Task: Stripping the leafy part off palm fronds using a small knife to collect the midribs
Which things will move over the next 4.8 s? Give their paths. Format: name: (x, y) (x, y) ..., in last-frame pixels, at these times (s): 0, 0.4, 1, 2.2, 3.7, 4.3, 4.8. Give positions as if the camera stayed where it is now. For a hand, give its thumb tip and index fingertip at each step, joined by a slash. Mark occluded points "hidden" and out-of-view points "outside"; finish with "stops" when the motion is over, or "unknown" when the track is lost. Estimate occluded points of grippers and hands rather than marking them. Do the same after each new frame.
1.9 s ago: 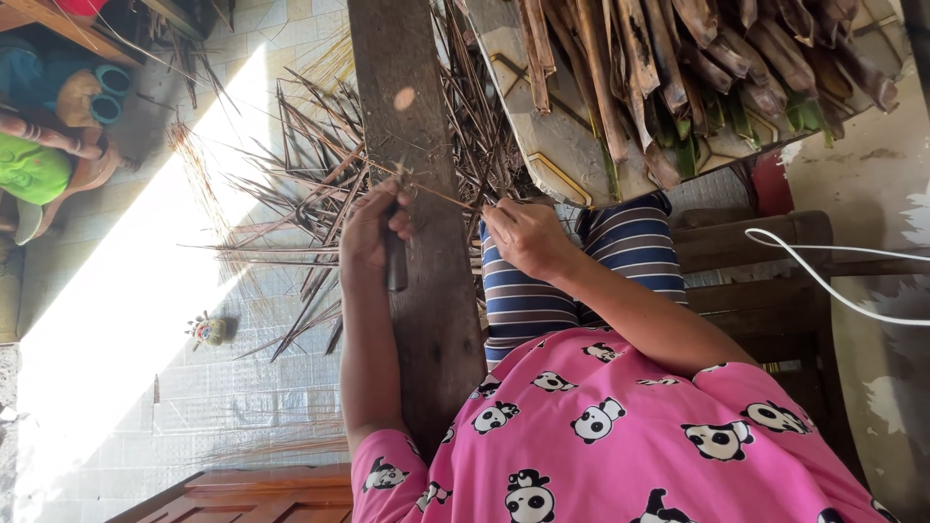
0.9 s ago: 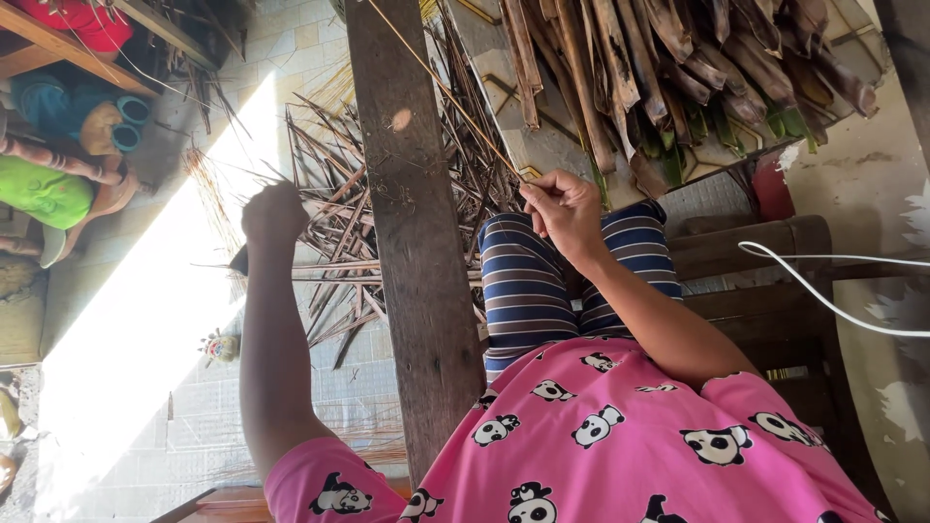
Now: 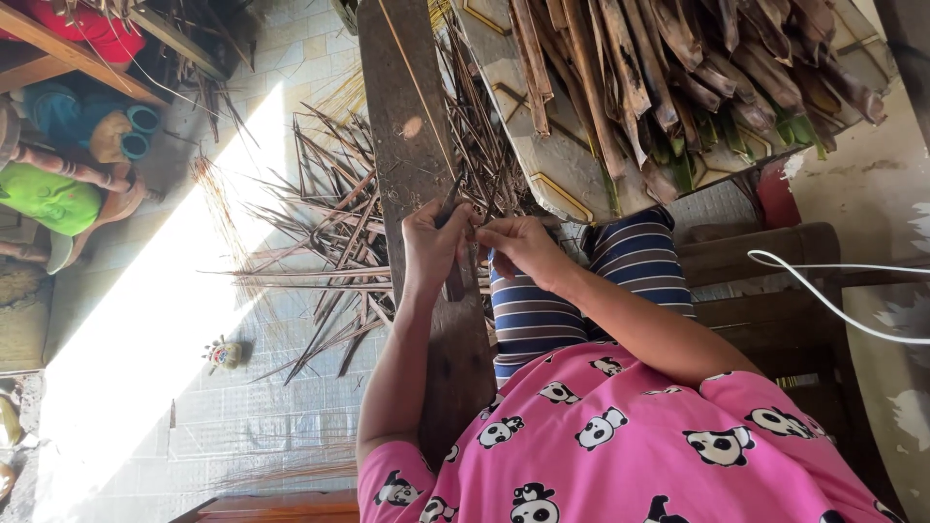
small knife with dark handle: (449, 240) (455, 237) (452, 240) (442, 215) (420, 218) (421, 220) (430, 223)
thin palm midrib: (407, 61) (504, 44) (594, 50) (648, 101) (621, 141) (635, 123) (629, 137)
left hand: (468, 209)/(472, 210) (480, 208)/(484, 205) (475, 228)/(483, 226) (433, 191)/(440, 182) (408, 191)/(400, 173) (408, 196)/(404, 169) (418, 192)/(415, 170)
right hand: (476, 233)/(474, 243) (526, 166)/(517, 155) (503, 190)/(494, 192) (486, 145)/(481, 133) (479, 167)/(487, 175) (484, 148)/(484, 144) (472, 162)/(475, 167)

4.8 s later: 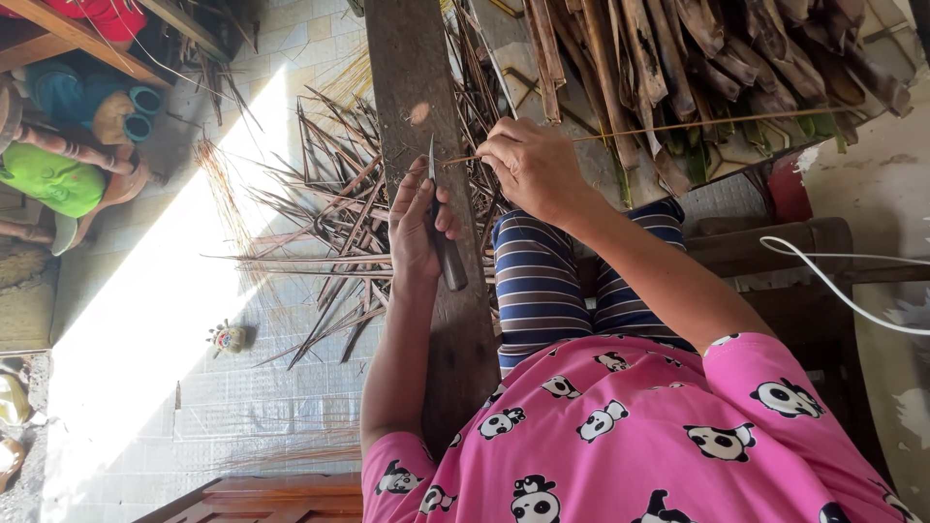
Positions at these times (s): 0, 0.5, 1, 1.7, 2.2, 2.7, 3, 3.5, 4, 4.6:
small knife with dark handle: (437, 215) (423, 212) (388, 214) (378, 228) (423, 218) (390, 228) (433, 220) (381, 210) (303, 181) (357, 175)
thin palm midrib: (647, 131) (643, 137) (641, 122) (630, 146) (624, 152) (624, 150) (633, 148) (659, 135) (631, 112) (624, 103)
left hand: (426, 183)/(424, 161) (411, 182)/(414, 171) (374, 185)/(363, 169) (353, 191)/(350, 173) (415, 187)/(419, 171) (371, 189)/(371, 166) (425, 187)/(424, 166) (379, 176)/(382, 162) (345, 164)/(350, 161) (382, 155)/(388, 153)
right hand: (482, 154)/(486, 160) (478, 161)/(480, 168) (503, 128)/(503, 132) (508, 150)/(510, 157) (487, 167)/(489, 175) (504, 150)/(505, 161) (501, 160)/(505, 168) (512, 165)/(514, 175) (498, 212)/(503, 209) (486, 207)/(500, 204)

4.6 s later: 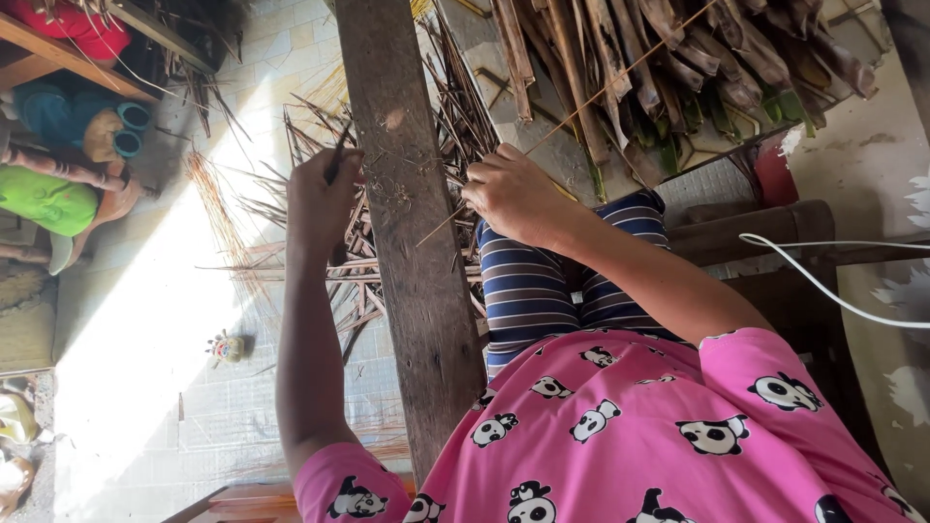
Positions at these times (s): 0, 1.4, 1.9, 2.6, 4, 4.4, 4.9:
small knife with dark handle: (333, 182) (331, 192) (196, 284) (365, 451) (332, 344) (378, 216) (411, 169)
thin palm midrib: (596, 96) (341, 133) hidden hidden hidden hidden hidden
left hand: (356, 160)/(363, 157) (357, 160)/(353, 164) (170, 251)/(174, 255) (353, 441)/(364, 442) (324, 317)/(331, 312) (364, 178)/(384, 170) (418, 143)/(422, 147)
right hand: (466, 206)/(479, 203) (391, 236)/(370, 191) (397, 237)/(392, 233) (383, 311)/(360, 264) (357, 221)/(349, 177) (411, 135)/(424, 92) (433, 122)/(430, 106)

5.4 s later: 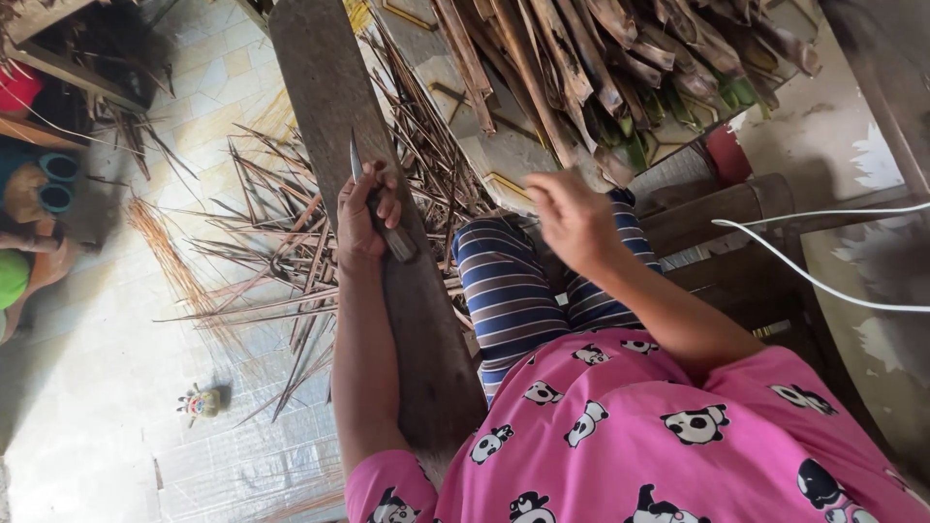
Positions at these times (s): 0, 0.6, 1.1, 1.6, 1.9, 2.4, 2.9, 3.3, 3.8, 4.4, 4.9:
small knife with dark handle: (371, 199) (372, 206) (372, 206) (373, 205) (373, 206) (373, 207) (368, 204) (342, 309) (420, 334) (426, 332) (417, 323)
brown palm leaflet with midrib: (530, 76) (526, 91) (529, 82) (527, 78) (511, 80) (487, 83) (446, 94) (289, 121) (242, 168) (192, 191) (186, 238)
left hand: (368, 167)/(383, 163) (369, 171)/(386, 166) (370, 171)/(386, 168) (371, 173)/(386, 168) (371, 173)/(387, 168) (369, 174)/(386, 169) (352, 176)/(368, 166) (325, 267)/(339, 260) (413, 304)/(429, 284) (416, 303)/(432, 286) (408, 294)/(410, 278)
right hand: (534, 192)/(530, 188) (559, 167)/(559, 183) (567, 161)/(556, 180) (587, 189)/(573, 200) (569, 219)/(559, 234) (539, 256)/(509, 229) (521, 305)/(495, 280) (453, 257)/(448, 262) (441, 254)/(448, 264) (439, 251)/(445, 258) (433, 283)/(444, 291)

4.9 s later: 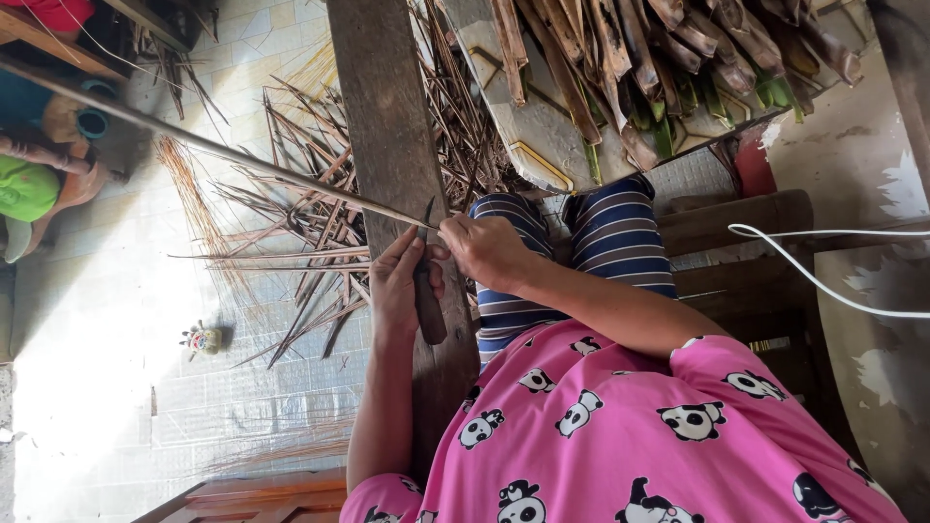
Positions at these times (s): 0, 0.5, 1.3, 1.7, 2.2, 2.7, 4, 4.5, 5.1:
small knife with dark handle: (423, 272) (421, 273) (247, 244) (208, 264) (165, 293) (138, 327) (442, 232) stops
brown palm leaflet with midrib: (218, 148) (220, 130) (262, 196) (324, 197) (418, 171) hidden (374, 133) (333, 104) (523, 31)
torn dry leaf strip: hidden hidden hidden hidden hidden hidden (338, 164) (350, 170) (370, 191)
left hand: (418, 242)/(422, 227) (422, 240)/(425, 227) (236, 204)/(238, 198) (204, 230)/(200, 235) (158, 262)/(155, 267) (132, 287)/(127, 286) (454, 208)/(453, 215) (453, 204)/(455, 211) (451, 199)/(450, 211)
right hand: (444, 235)/(454, 244) (462, 239)/(461, 245) (524, 215)/(516, 221) (617, 137)/(621, 130) (771, 52)/(771, 47) unknown

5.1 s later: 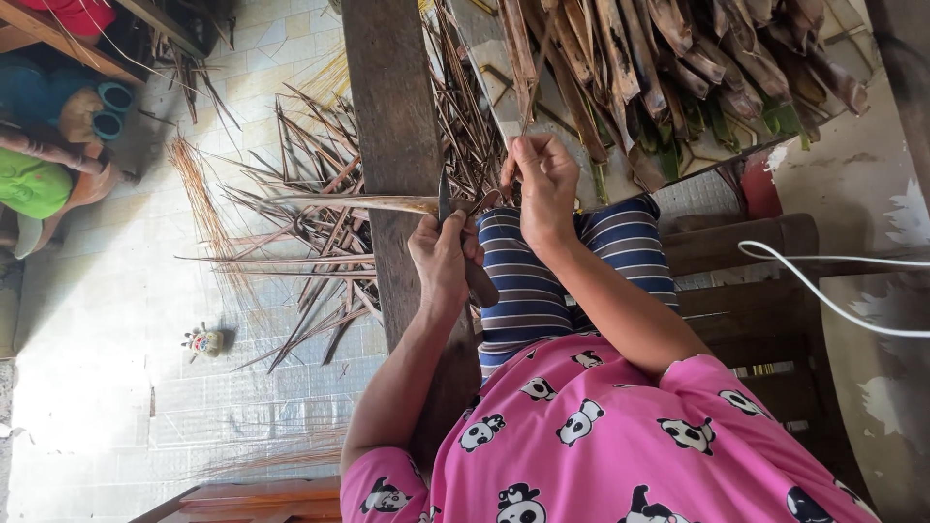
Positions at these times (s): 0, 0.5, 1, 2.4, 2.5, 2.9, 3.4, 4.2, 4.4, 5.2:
small knife with dark handle: (458, 244) (437, 228) (394, 228) (333, 257) (331, 257) (324, 202) (344, 178) (447, 225) (445, 225) (458, 226)
brown palm leaflet with midrib: (543, 51) (536, 44) (590, 21) (434, 179) (425, 159) (464, 205) (528, 259) (454, 180) (447, 180) (471, 181)
left hand: (464, 212)/(463, 224) (442, 195)/(438, 212) (396, 196)/(397, 204) (350, 245)/(338, 252) (341, 231)/(336, 246) (332, 166)/(331, 165) (362, 138)/(366, 147) (475, 191)/(474, 203) (471, 185)/(473, 197) (477, 191)/(488, 188)
right hand: (516, 140)/(509, 148) (512, 132)/(512, 144) (574, 78)/(571, 93) (560, 287)/(559, 293) (565, 287)/(565, 292) (604, 308)/(605, 315) (694, 374)/(690, 371) (531, 249)/(523, 232) (493, 216)/(494, 206) (490, 206)/(488, 202)

